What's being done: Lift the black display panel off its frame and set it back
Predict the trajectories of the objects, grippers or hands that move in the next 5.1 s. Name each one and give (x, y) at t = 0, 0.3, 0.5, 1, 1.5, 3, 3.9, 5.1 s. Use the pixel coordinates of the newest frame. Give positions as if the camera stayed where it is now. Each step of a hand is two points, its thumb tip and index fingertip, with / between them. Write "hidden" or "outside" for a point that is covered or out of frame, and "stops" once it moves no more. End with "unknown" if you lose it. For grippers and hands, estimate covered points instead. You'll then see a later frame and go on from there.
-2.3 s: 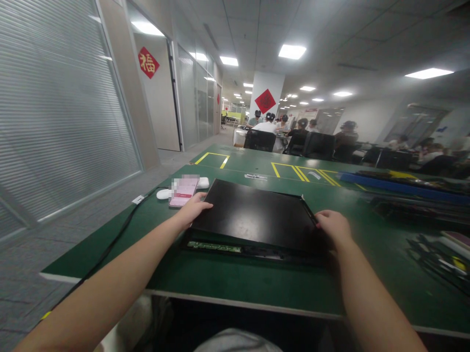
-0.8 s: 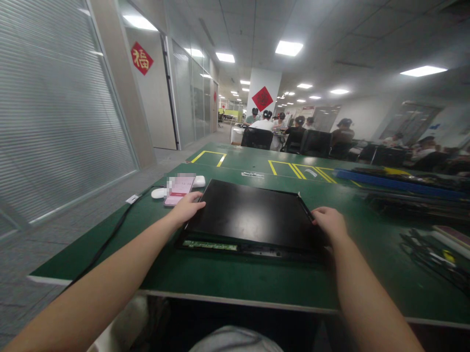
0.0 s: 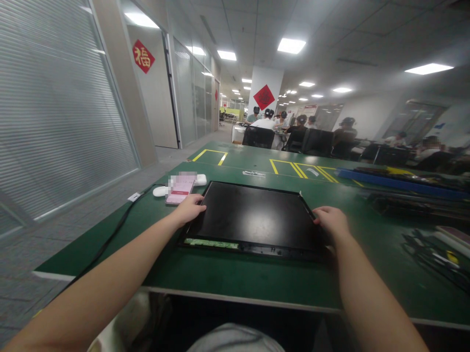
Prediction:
left hand: (207, 207)/(209, 206) (206, 208)/(208, 206) (206, 208)/(208, 206) (208, 209)/(209, 203) (208, 228)/(219, 206) (206, 231)/(221, 212) (203, 207)/(207, 203) (199, 208)/(206, 205)
right hand: (315, 212)/(313, 213) (315, 212)/(313, 213) (316, 212)/(313, 213) (315, 213)/(312, 213) (314, 212)/(311, 210) (304, 214)/(298, 211) (312, 219)/(306, 214) unknown

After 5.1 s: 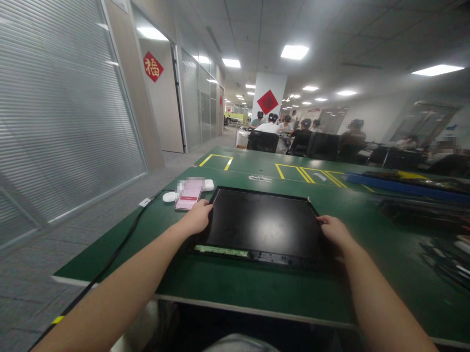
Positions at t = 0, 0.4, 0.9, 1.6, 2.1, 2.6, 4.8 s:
left hand: (206, 213)/(214, 210) (206, 213)/(218, 205) (209, 210)/(218, 197) (220, 208)/(220, 198) (221, 207)/(222, 196) (222, 201)/(224, 189) (223, 221)/(227, 215)

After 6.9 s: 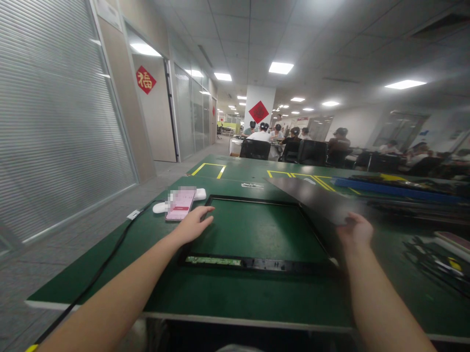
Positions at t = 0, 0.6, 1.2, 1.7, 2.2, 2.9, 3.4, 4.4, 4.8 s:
black display panel: hidden (272, 207) (248, 211) (251, 215) (251, 217) (253, 222) stops
left hand: (214, 217)/(216, 210) (203, 204)/(209, 200) (197, 198)/(202, 191) (205, 206)/(206, 201) (206, 207)/(207, 203) (211, 211)/(211, 207) (213, 213)/(213, 210) stops

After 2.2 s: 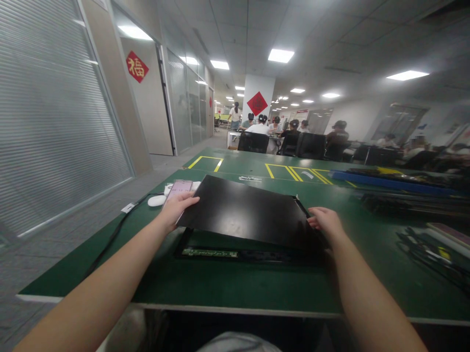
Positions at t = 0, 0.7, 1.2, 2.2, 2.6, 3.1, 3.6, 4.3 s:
left hand: (202, 200)/(203, 196) (208, 203)/(207, 200) (209, 206)/(209, 202) stops

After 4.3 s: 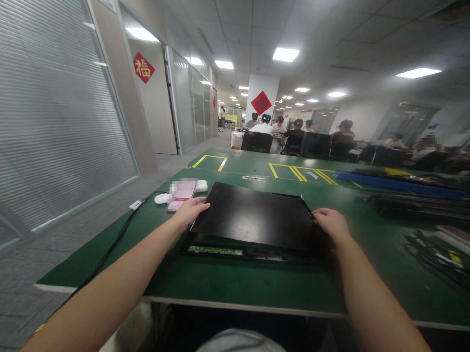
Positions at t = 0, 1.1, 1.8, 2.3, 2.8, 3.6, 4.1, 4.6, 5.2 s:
left hand: (213, 206)/(213, 199) (212, 213)/(211, 213) (209, 214)/(209, 214) (214, 225)/(216, 207) (210, 243)/(222, 218) (207, 243)/(226, 221) (215, 231)/(220, 214) (204, 214)/(208, 213) (198, 214)/(207, 211)

